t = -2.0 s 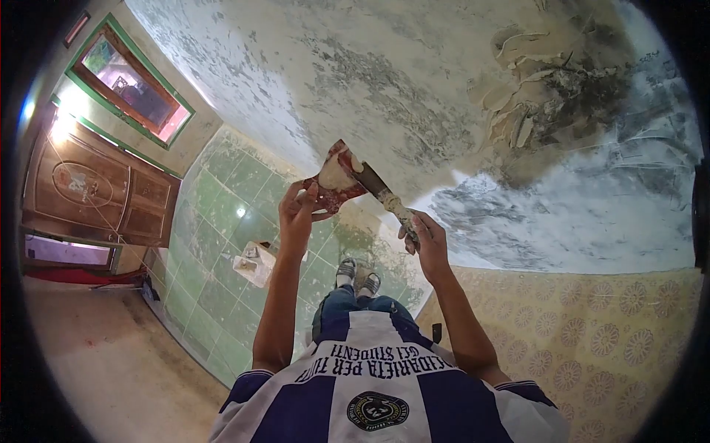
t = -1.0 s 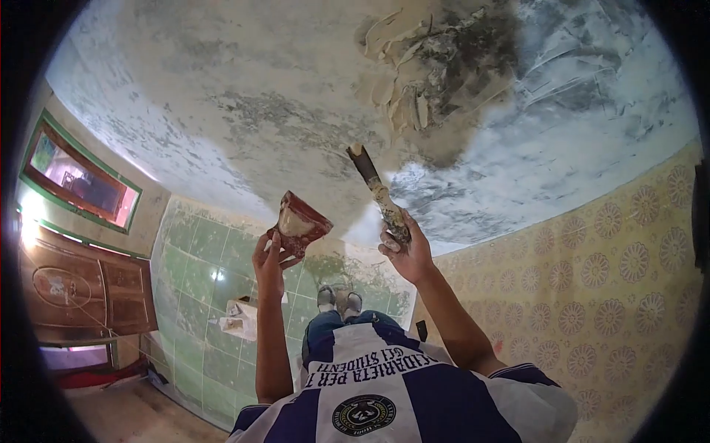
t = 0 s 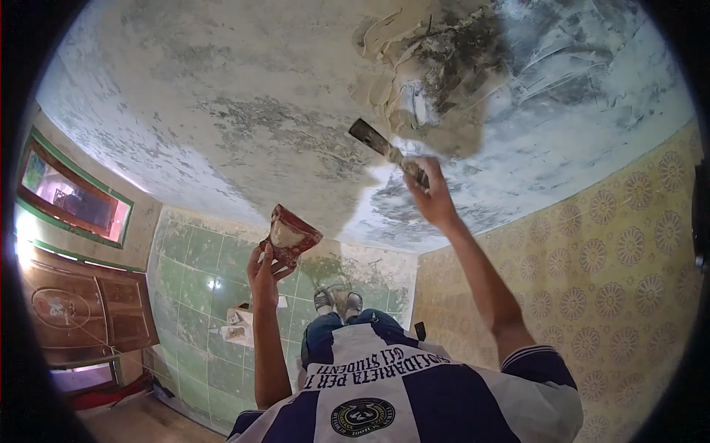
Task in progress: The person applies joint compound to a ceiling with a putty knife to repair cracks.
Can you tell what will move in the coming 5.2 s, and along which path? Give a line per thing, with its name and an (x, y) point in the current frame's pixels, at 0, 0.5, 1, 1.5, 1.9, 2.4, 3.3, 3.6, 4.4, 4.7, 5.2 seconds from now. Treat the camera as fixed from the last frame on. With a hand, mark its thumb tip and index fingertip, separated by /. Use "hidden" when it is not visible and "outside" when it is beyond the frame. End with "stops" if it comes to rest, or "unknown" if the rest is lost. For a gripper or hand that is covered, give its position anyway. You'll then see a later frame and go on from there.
red plastic scraper: (288, 237) (290, 230) (289, 226) (280, 221) (272, 226) (244, 209) (247, 209) (247, 208) (289, 212) (284, 218) (286, 225)
metal putty knife: (392, 153) (401, 113) (383, 125) (374, 168) (311, 210) (330, 210) (286, 222) (295, 221) (388, 202) (385, 160) (422, 147)
left hand: (268, 246)/(274, 243) (269, 238)/(275, 235) (268, 231)/(274, 228) (257, 224)/(264, 220) (245, 215)/(257, 213) (220, 213)/(229, 212) (234, 220)/(237, 214) (231, 222)/(236, 214) (267, 219)/(272, 214) (265, 227)/(269, 222) (266, 234)/(270, 228)
right hand: (408, 178)/(410, 161) (443, 132)/(421, 120) (416, 147)/(396, 132) (392, 192)/(393, 177) (323, 218)/(322, 210) (344, 216)/(338, 219) (307, 225)/(296, 231) (320, 223)/(304, 229) (400, 218)/(390, 212) (411, 183)/(398, 161) (461, 164)/(433, 150)

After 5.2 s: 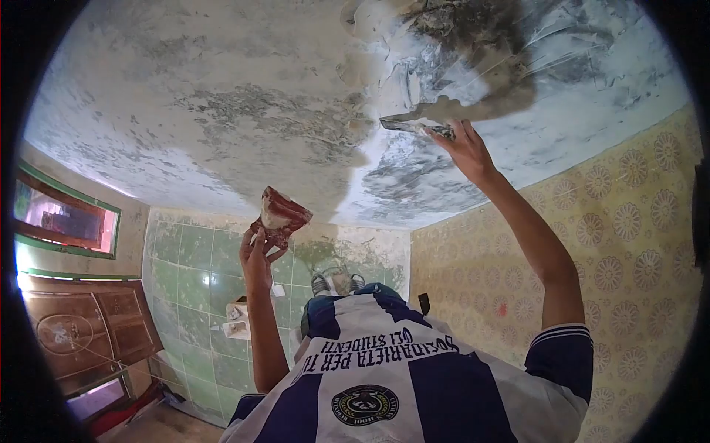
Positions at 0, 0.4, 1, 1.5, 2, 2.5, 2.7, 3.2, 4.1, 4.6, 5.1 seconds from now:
red plastic scraper: (280, 218) (291, 215) (281, 205) (279, 196) (291, 204) (286, 211) (289, 211) (286, 216) (283, 210) (279, 213) (281, 205)
metal putty knife: (417, 126) (383, 161) (365, 190) (356, 207) (340, 205) (374, 197) (380, 194) (389, 180) (388, 156) (389, 130) (372, 183)
left hand: (260, 230)/(264, 224) (265, 224)/(271, 215) (252, 210)/(262, 201) (256, 214)/(261, 208) (270, 219)/(270, 212) (266, 227)/(269, 219) (267, 226)/(270, 219) (265, 230)/(267, 222) (262, 223)/(265, 217) (259, 225)/(263, 220) (256, 216)/(262, 210)
right hand: (458, 142)/(429, 129) (404, 182)/(399, 163) (382, 202)/(377, 187) (386, 209)/(368, 214) (368, 209)/(351, 214) (400, 204)/(382, 205) (405, 203)/(389, 206) (404, 185)/(391, 189) (398, 151)/(388, 158) (402, 116)/(391, 128) (393, 193)/(379, 191)

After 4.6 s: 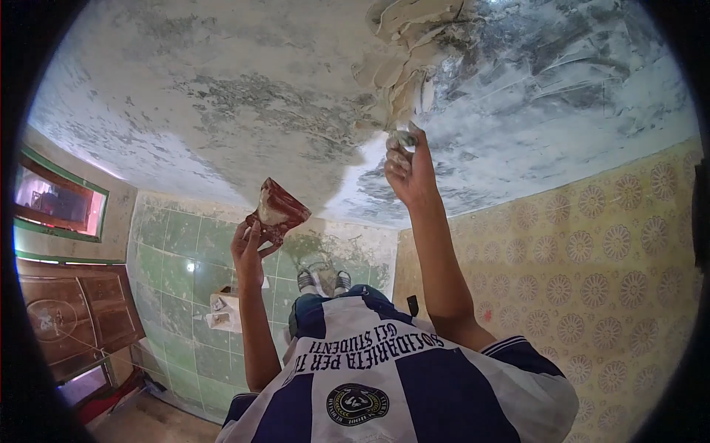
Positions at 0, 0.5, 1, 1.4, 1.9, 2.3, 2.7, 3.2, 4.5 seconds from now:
red plastic scraper: (277, 212) (280, 203) (268, 209) (259, 208) (256, 207) (291, 220) (292, 204) (304, 187) (293, 173)
metal putty knife: (401, 137) (379, 189) (343, 201) (328, 203) (323, 191) (336, 196) (382, 195) (375, 225) (334, 212)
left hand: (257, 224)/(260, 218) (255, 213)/(260, 207) (240, 217)/(249, 211) (232, 219)/(240, 214) (226, 216)/(234, 211) (256, 212)/(267, 204) (258, 206)/(269, 199) (281, 209)/(280, 197) (287, 212)/(275, 195)
right hand: (415, 124)/(402, 135) (399, 202)/(385, 198) (368, 215)/(354, 208) (351, 219)/(339, 216) (345, 208)/(337, 204) (354, 216)/(356, 194) (397, 212)/(399, 194) (399, 241)/(386, 235) (360, 231)/(343, 229)

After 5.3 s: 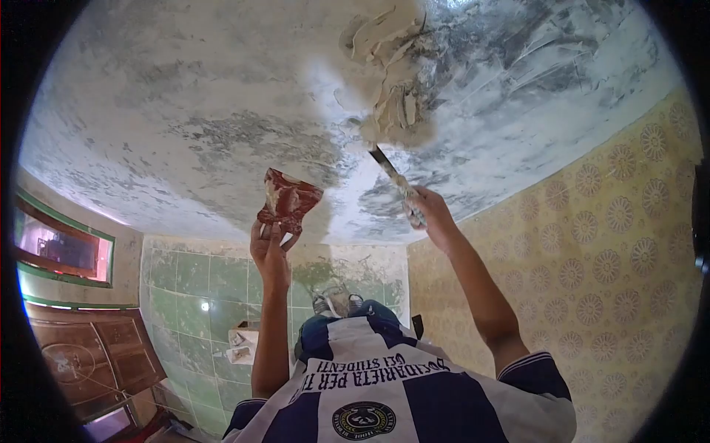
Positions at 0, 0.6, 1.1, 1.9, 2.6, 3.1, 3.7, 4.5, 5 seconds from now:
red plastic scraper: (287, 202) (274, 211) (278, 206) (270, 230) (253, 203) (269, 214) (264, 219) (276, 230) (279, 228)
metal putty knife: (399, 182) (396, 135) (394, 148) (335, 230) (341, 229) (327, 226) (343, 219) (413, 145) (447, 152)
left hand: (277, 225)/(271, 213) (264, 232)/(258, 219) (263, 224)/(258, 210) (241, 228)/(251, 209) (235, 229)/(230, 213) (252, 235)/(247, 221) (250, 243)/(244, 228) (262, 251)/(254, 237) (264, 249)/(257, 235)
right hand: (408, 197)/(406, 201) (407, 128)/(416, 136) (417, 148)/(419, 150) (365, 238)/(345, 225) (353, 248)/(351, 235) (339, 243)/(337, 231) (350, 246)/(355, 231) (419, 147)/(431, 141) (447, 158)/(453, 148)

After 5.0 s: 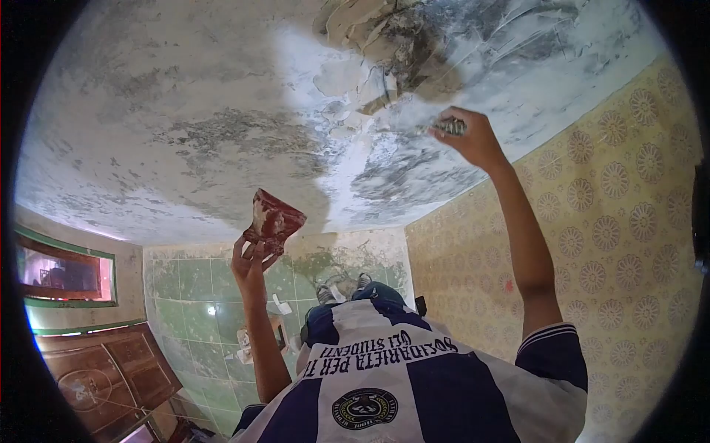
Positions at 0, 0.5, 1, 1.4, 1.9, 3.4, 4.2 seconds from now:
red plastic scraper: (273, 221) (276, 217) (276, 230) (268, 237) (246, 216) (262, 222) (267, 222)
metal putty knife: (433, 127) (382, 166) (340, 212) (329, 222) (333, 213) (397, 127) (437, 43)
left hand: (260, 244)/(251, 231) (260, 239)/(252, 225) (244, 239)/(248, 222) (239, 240)/(245, 223) (226, 236)/(222, 226) (246, 244)/(236, 233) (250, 244)/(241, 232)
right hand: (433, 134)/(439, 123) (403, 184)/(407, 160) (363, 209)/(356, 200) (350, 209)/(339, 217) (358, 216)/(346, 219) (414, 141)/(414, 130) (461, 32)/(473, 35)

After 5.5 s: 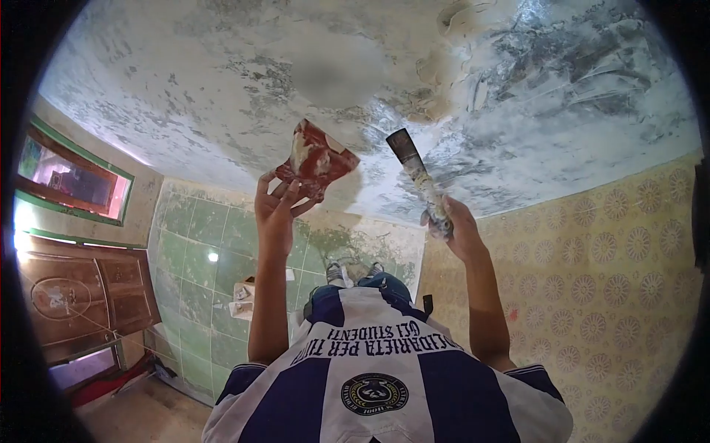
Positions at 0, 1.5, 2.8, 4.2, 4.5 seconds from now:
red plastic scraper: (316, 163) (318, 160) (309, 161) (348, 163) (347, 169)
metal putty knife: (422, 179) (377, 195) (395, 200) (438, 169) (473, 130)
left hand: (297, 183)/(288, 168) (305, 185)/(294, 162) (284, 182)/(279, 165) (323, 180)/(321, 166) (325, 185)/(322, 171)
right hand: (449, 195)/(430, 200) (405, 207)/(380, 207) (417, 215)/(403, 213) (438, 201)/(435, 186) (478, 156)/(482, 147)

